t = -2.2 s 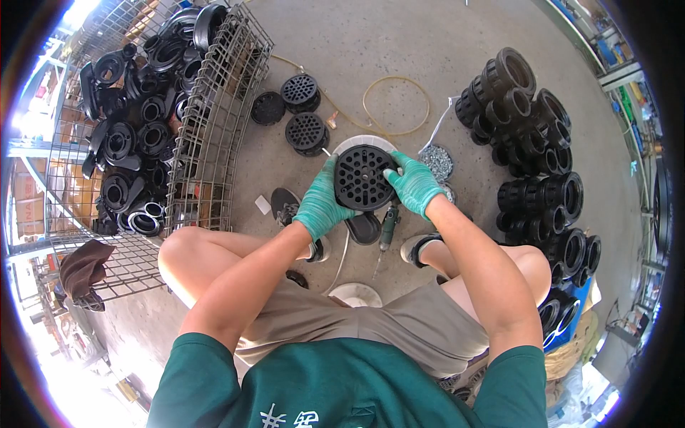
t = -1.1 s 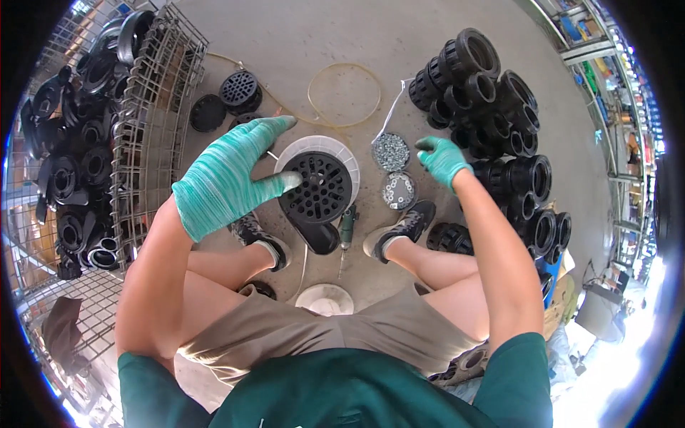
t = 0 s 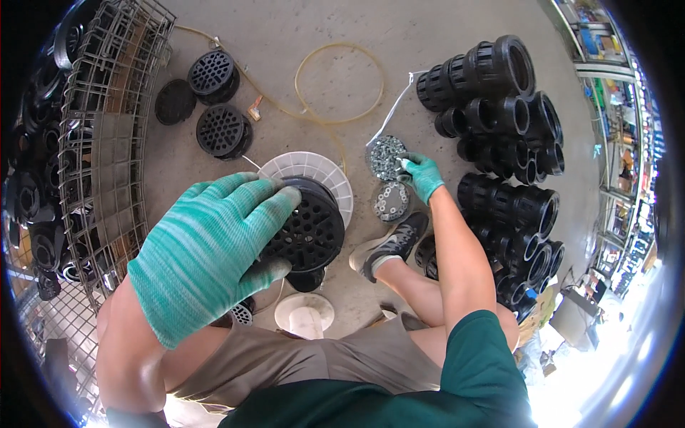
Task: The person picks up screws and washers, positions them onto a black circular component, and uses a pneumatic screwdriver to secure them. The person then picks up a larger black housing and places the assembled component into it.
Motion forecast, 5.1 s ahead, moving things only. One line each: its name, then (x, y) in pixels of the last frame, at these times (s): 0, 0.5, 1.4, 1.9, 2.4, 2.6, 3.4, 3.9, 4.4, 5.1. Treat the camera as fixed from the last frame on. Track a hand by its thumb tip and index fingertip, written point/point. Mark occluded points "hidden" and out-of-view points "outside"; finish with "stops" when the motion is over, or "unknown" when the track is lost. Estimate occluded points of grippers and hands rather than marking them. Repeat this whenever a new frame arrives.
handful of silver screws: (404, 163) (401, 263) (364, 286) (358, 283) (329, 255) (321, 249) (287, 223) (297, 222) (311, 243) (366, 279)
small metal washers: hidden hidden hidden hidden hidden hidden hidden hidden (398, 206) (404, 261)
left hand: (282, 272)/(291, 192) (354, 212)/(394, 230) (368, 266)/(394, 261) (356, 263)/(383, 254) (327, 267)/(345, 238) (322, 256)/(339, 226) (270, 208)/(293, 201) (273, 201)/(299, 198) (293, 230)/(319, 216) (368, 273)/(378, 257)
right hand: (403, 159)/(399, 154) (427, 249)/(407, 226) (406, 290)/(399, 264) (383, 295)/(383, 270) (421, 179)/(419, 175) (423, 170)/(422, 163) (378, 208)/(380, 189) (383, 200)/(385, 193) (403, 203)/(400, 197) (418, 261)/(401, 248)

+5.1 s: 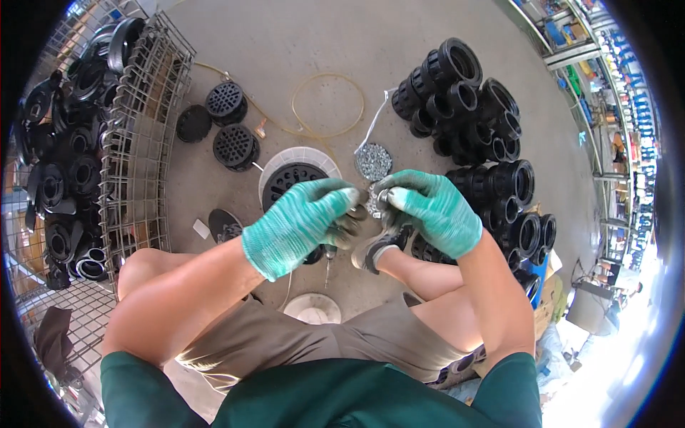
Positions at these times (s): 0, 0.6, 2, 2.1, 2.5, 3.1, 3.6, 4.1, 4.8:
handful of silver screws: (354, 208) (319, 190) (331, 189) (337, 189) (348, 190) (327, 202) (322, 197) (317, 193) (327, 169)
small metal washers: (383, 197) (357, 182) hidden hidden (352, 196) (343, 188) (354, 171) (352, 174) (348, 176)
left hand: (353, 192)/(363, 196) (346, 195)/(347, 177) (328, 185)/(331, 183) (333, 183)/(336, 184) (351, 191)/(352, 187) (324, 171)/(343, 184) (323, 167)/(335, 177) (314, 166)/(338, 169) (319, 163)/(332, 167)
right hand: (393, 192)/(381, 189) (369, 189)/(359, 173) (406, 179)/(403, 169) (402, 165)/(395, 151) (361, 197)/(354, 178) (354, 193)/(352, 181) (358, 182)/(357, 168) (360, 181)/(358, 169) (334, 204)/(338, 183)

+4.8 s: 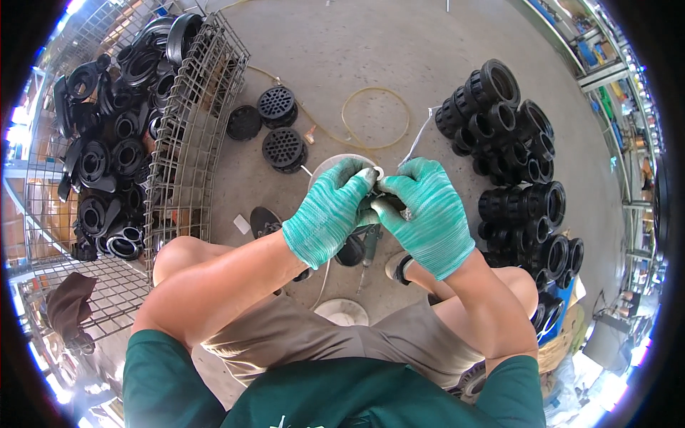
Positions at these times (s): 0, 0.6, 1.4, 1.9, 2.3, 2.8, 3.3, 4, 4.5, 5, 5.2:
green pneumatic screwdriver: (370, 244) (370, 244) (370, 244) (370, 244) (370, 244) (370, 244) (370, 244) (370, 244) (408, 224) (504, 166) (522, 156)
handful of silver screws: (378, 174) (390, 181) (366, 204) (367, 179) (373, 193) (382, 195) (369, 173) (320, 142) (325, 145) (308, 194) (309, 190)
small metal washers: (397, 181) (393, 182) (400, 202) hidden hidden hidden hidden hidden hidden hidden hidden
left hand: (371, 168)/(381, 173) (382, 176)/(392, 174) (398, 208)/(400, 203) (357, 191)/(359, 201) (372, 198)/(369, 207) (378, 198)/(380, 206) (364, 176)/(369, 183) (317, 147)/(320, 141) (319, 149)/(320, 149) (335, 197)/(334, 188) (338, 193)/(336, 186)
right hand: (383, 206)/(388, 187) (399, 192)/(405, 181) (405, 194)/(401, 183) (371, 361)/(379, 327) (396, 384)/(408, 353) (399, 404)/(412, 373) (381, 404)/(389, 374) (397, 236)/(404, 231) (367, 243)/(379, 242) (508, 146)/(492, 126) (530, 109)/(521, 88)

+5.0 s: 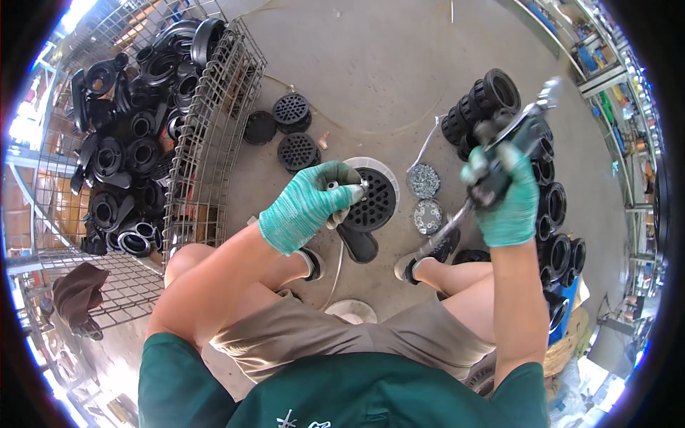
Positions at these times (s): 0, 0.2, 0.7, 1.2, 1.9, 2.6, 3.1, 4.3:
green pneumatic screwdriver: (510, 156) (524, 147) (507, 132) (490, 133) (467, 135) (446, 138) (395, 143) (397, 134)
left hand: (360, 188)/(358, 182) (363, 185)/(359, 180) (371, 185)/(366, 181) (365, 181)/(365, 181) (361, 177)/(360, 166) (361, 178)/(357, 170) stops
right hand: (512, 142)/(498, 126) (530, 108)/(522, 90) (514, 105)/(509, 96) (493, 106)/(492, 104) (454, 118)/(457, 104) (423, 131)/(430, 116) (366, 155)/(365, 130) (368, 145)/(366, 124)

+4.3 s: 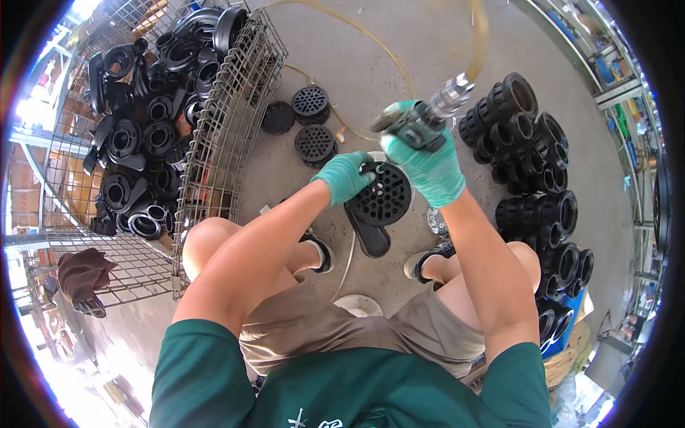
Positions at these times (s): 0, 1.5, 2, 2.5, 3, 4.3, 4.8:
green pneumatic screwdriver: (414, 128) (420, 167) (412, 173) (459, 163) (457, 166) (513, 155) (502, 157)
left hand: (369, 173)/(368, 161) (406, 156)/(411, 150) (409, 165)/(412, 160) (410, 162)/(415, 163) (414, 169)/(420, 167) (400, 197)/(398, 190) (389, 206)/(389, 194)
right hand: (384, 139)/(383, 119) (410, 184)/(416, 154) (407, 184)/(415, 166) (433, 168)/(437, 156) (433, 168)/(436, 151) (522, 127)/(514, 127) (504, 134)/(498, 129)

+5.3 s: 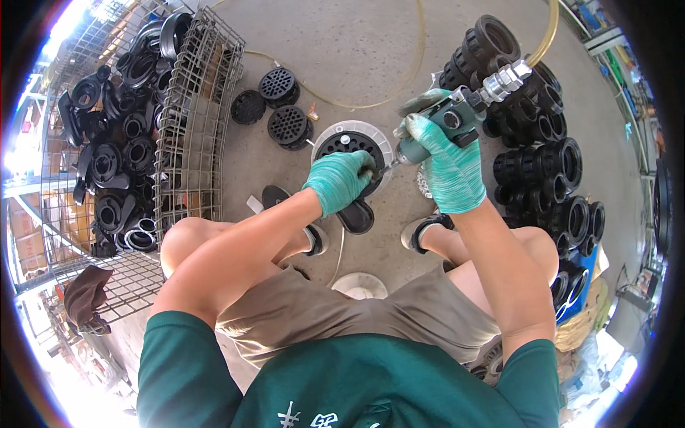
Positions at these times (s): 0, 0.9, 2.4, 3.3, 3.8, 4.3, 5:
green pneumatic screwdriver: (443, 128) (433, 129) (410, 143) (425, 130) (421, 133) (408, 147) (449, 130)
small metal washers: hidden hidden hidden (387, 143) (386, 147) (376, 161) hidden
left hand: (372, 175)/(370, 166) (371, 191)/(358, 174) (372, 158)/(378, 157) (352, 203)/(349, 187) (358, 190)/(357, 183) (370, 159)/(375, 164) (368, 174)/(370, 166)
right hand: (413, 122)/(421, 100) (406, 125)/(414, 104) (382, 166)/(388, 137) (396, 149)/(402, 129) (393, 153)/(399, 130) (382, 164)/(388, 139) (427, 126)/(425, 113)

